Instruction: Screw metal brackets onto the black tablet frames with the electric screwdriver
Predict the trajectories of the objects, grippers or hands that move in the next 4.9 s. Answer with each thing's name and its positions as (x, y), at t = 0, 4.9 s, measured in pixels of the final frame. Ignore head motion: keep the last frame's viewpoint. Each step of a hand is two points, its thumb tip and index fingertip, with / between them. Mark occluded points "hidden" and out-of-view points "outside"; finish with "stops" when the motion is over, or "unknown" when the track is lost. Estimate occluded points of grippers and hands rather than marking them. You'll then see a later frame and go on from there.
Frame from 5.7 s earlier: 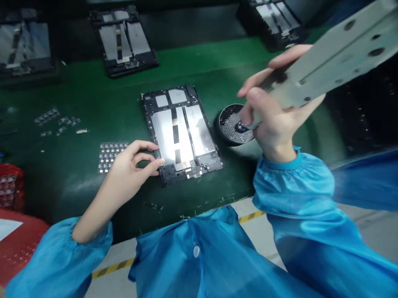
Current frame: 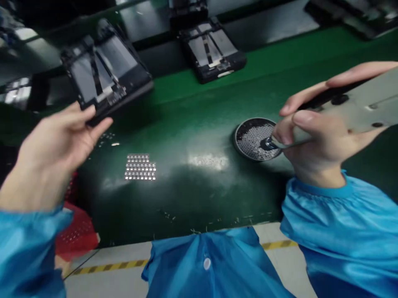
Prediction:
grey electric screwdriver: (351, 108) (295, 105)
black tablet frame: (107, 73) (197, 155)
left hand: (102, 117)/(94, 105) (183, 178)/(176, 166)
right hand: (299, 117)/(327, 90) (226, 137)/(249, 101)

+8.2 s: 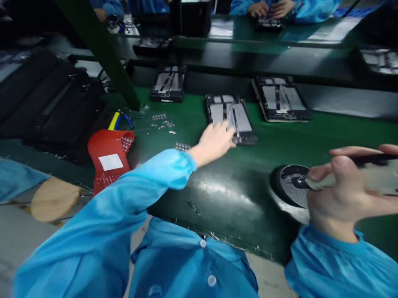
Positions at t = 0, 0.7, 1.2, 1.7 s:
grey electric screwdriver: (367, 175) outside outside outside
black tablet frame: (229, 118) (221, 89) stops
black tablet frame: (169, 84) (175, 73) (248, 164) (258, 167)
left hand: (231, 143)/(230, 130) (179, 77)/(177, 80) (237, 194)/(233, 186) (196, 160)/(189, 139)

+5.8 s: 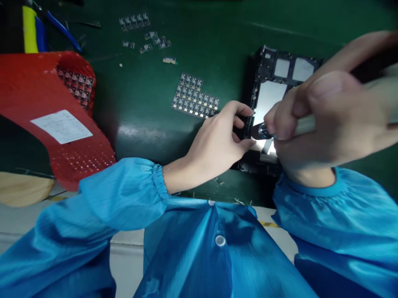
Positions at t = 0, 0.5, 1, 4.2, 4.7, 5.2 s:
black tablet frame: hidden outside outside outside hidden (288, 108)
left hand: (247, 143)/(249, 121) (250, 139)/(242, 118) (256, 139)/(252, 108) outside outside (298, 149)/(279, 142)

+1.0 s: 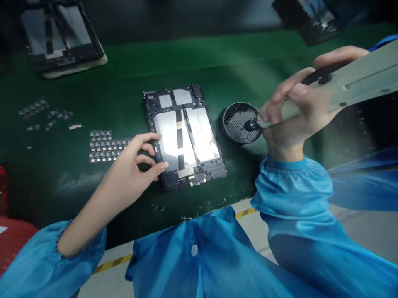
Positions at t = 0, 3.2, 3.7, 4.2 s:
grey electric screwdriver: (342, 87) hidden hidden (336, 93)
black tablet frame: (61, 35) outside outside (177, 136)
left hand: (169, 166)/(162, 139) (34, 28)/outside outside (188, 167)/(182, 163)

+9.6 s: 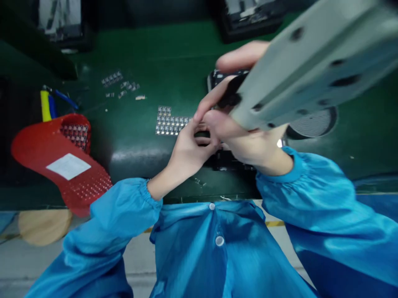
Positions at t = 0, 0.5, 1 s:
grey electric screwdriver: hidden (217, 69) outside
left hand: (223, 142)/(215, 123) (227, 137)/(216, 123) (229, 140)/(225, 137)

